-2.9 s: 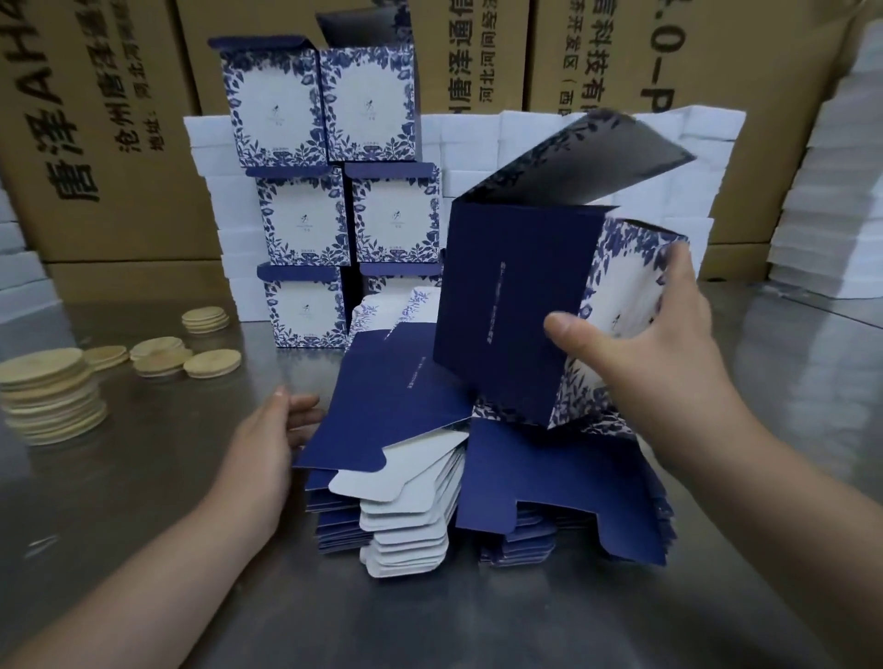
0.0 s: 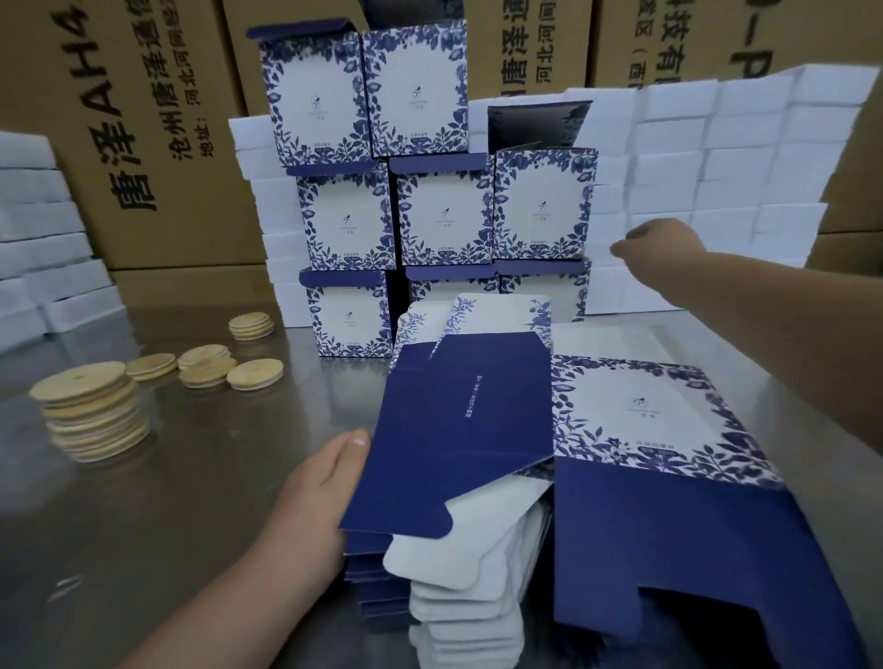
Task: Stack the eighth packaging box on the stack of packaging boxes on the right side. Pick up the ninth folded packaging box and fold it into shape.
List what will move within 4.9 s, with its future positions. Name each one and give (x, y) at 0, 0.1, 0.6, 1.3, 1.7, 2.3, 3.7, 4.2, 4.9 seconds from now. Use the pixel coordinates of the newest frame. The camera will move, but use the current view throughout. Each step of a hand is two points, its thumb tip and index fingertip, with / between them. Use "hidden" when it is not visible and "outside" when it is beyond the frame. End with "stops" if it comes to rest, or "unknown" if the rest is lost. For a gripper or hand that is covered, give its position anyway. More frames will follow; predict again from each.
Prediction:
blue and white floral packaging box: (555, 435) (555, 435) (555, 435) (552, 422) (559, 439) (552, 444) (522, 483) (538, 461) (520, 420)
left hand: (363, 434)/(395, 476) (361, 430)/(391, 473) (347, 414)/(392, 415) (342, 403)/(392, 403) (335, 402)/(391, 425) (360, 405)/(399, 393) (442, 500)/(370, 355) (396, 481)/(417, 385) (355, 455)/(421, 392)
right hand: (628, 247)/(634, 251) (658, 248)/(657, 253) (787, 397)/(748, 407) (697, 358)/(654, 362) (782, 420)/(709, 344) (750, 418)/(745, 371) (558, 554)/(622, 337) (577, 535)/(601, 378) (631, 498)/(568, 402)

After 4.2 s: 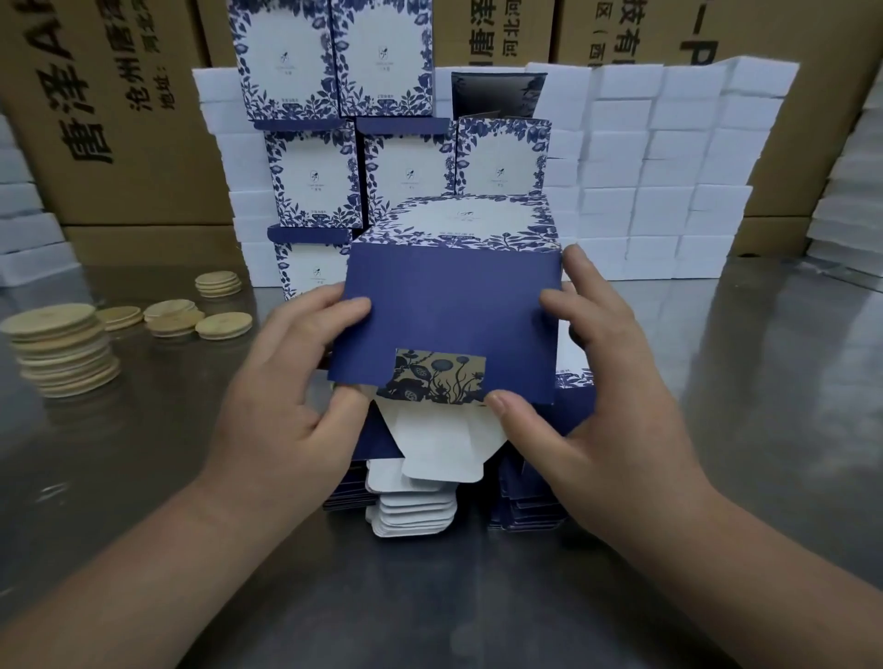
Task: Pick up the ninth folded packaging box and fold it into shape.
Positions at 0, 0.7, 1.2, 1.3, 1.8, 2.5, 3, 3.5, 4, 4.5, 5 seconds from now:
blue and white floral packaging box: (450, 314) (452, 313) (462, 312) (455, 311) (450, 312) (472, 315) (493, 305) (496, 304) (504, 298) (485, 290) (470, 287)
left hand: (354, 373)/(373, 296) (321, 363)/(379, 313) (335, 370)/(378, 317) (349, 371)/(370, 315) (433, 432)/(391, 281) (434, 465)/(330, 278) (447, 463)/(398, 362) (428, 443)/(458, 374) (452, 465)/(453, 384) (426, 406)/(402, 393) (425, 403)/(377, 272)
right hand: (491, 400)/(515, 284) (545, 394)/(499, 320) (562, 379)/(502, 309) (570, 377)/(503, 311) (531, 391)/(502, 341) (532, 367)/(547, 360) (531, 357)/(554, 354) (521, 361)/(542, 358) (535, 351)/(568, 300) (511, 367)/(530, 287) (480, 384)/(517, 287)

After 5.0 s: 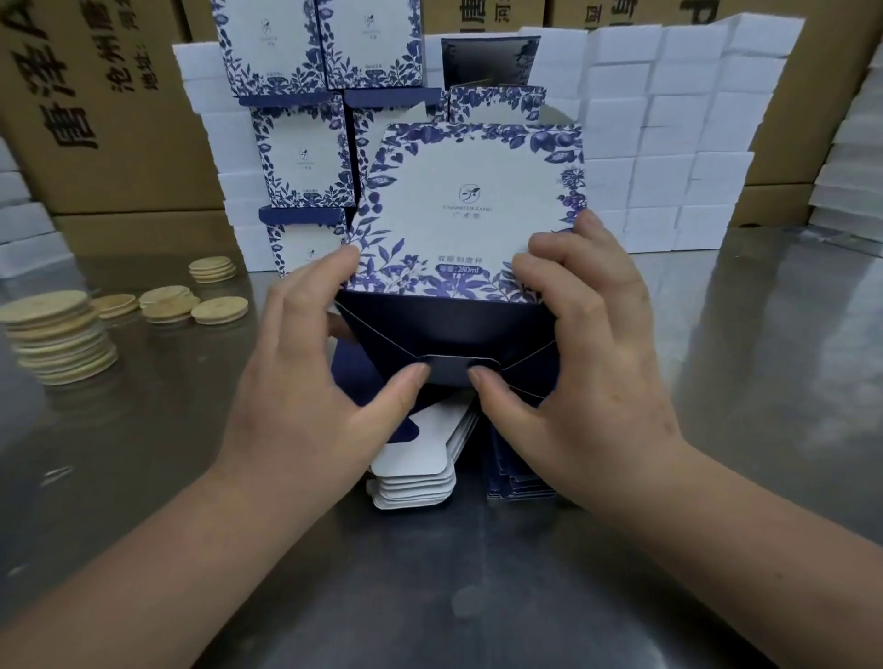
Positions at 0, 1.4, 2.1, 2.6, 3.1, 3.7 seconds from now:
blue and white floral packaging box: (462, 255) (464, 262) (474, 266) (458, 280) (472, 290) (473, 288)
left hand: (421, 375)/(366, 243) (427, 327)/(371, 247) (436, 337)/(427, 333) (430, 322)/(393, 304) (441, 338)/(405, 296) (435, 324)/(411, 302)
right hand: (475, 354)/(510, 251) (506, 323)/(521, 254) (477, 326)/(519, 260) (480, 338)/(509, 259) (488, 343)/(520, 290) (487, 345)/(515, 289)

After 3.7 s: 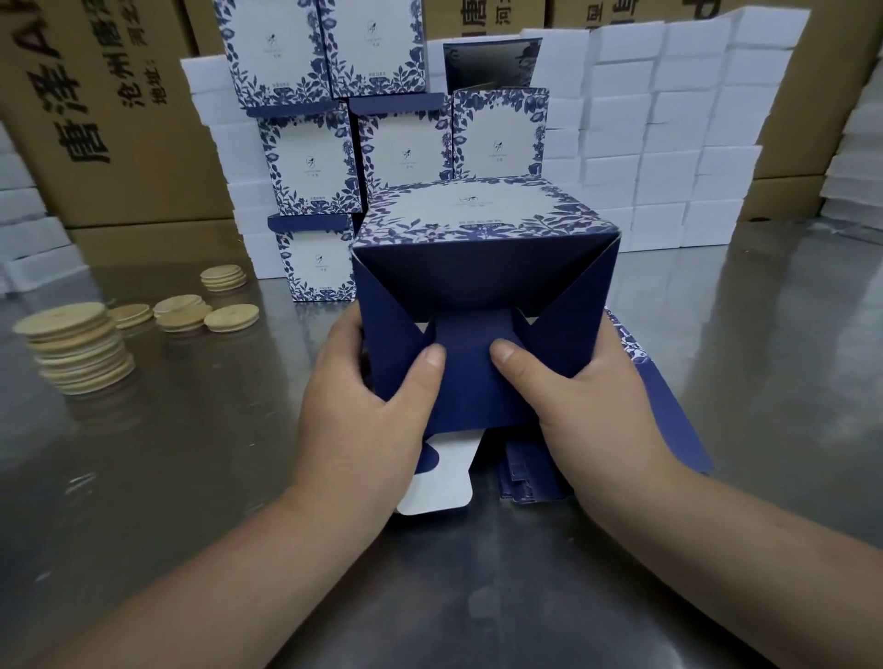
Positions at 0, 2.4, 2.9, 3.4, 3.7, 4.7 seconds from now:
blue and white floral packaging box: (481, 292) hidden hidden (510, 319) (504, 336) (516, 342)

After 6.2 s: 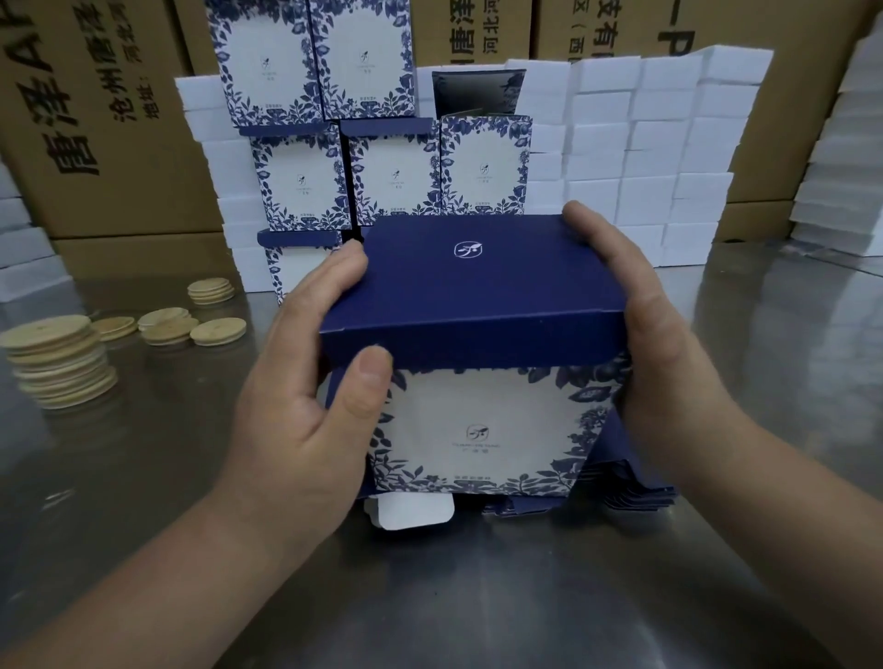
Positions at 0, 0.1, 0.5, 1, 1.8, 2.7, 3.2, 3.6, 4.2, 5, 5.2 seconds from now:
blue and white floral packaging box: hidden hidden (480, 355) (475, 353) (475, 355) (479, 366) (472, 366) (473, 369) (476, 365) (487, 342) (500, 331)

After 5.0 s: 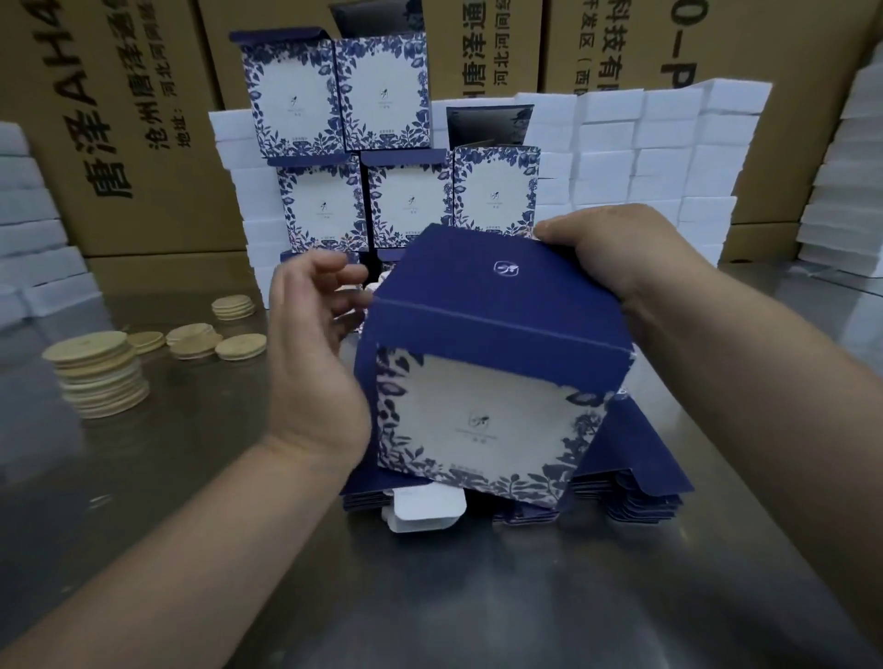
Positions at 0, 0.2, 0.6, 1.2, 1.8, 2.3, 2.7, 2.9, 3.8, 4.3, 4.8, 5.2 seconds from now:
blue and white floral packaging box: (497, 361) (509, 353) (437, 335) (445, 338) (468, 328) (460, 333) (460, 331) (456, 305) (466, 313) (466, 313) (526, 272) (642, 174)
left hand: (293, 252)/(348, 258) (437, 382)/(407, 315) (330, 321)/(384, 334) (392, 357)/(392, 323) (348, 338)/(379, 313) (404, 354)/(331, 286) (409, 363)/(383, 327) (420, 368)/(370, 285) (399, 365)/(349, 310) (383, 394)/(378, 317) (326, 356)/(353, 353) (341, 362)/(364, 358)
right hand: (530, 237)/(535, 243) (594, 196)/(564, 213) (536, 332)/(513, 310) (496, 395)/(525, 311) (539, 330)/(532, 302) (561, 350)/(510, 319) (550, 329)/(567, 330) (531, 356)/(551, 292) (442, 387)/(543, 251) (437, 391)/(540, 255) (499, 323)/(620, 229) (616, 174)/(699, 204)

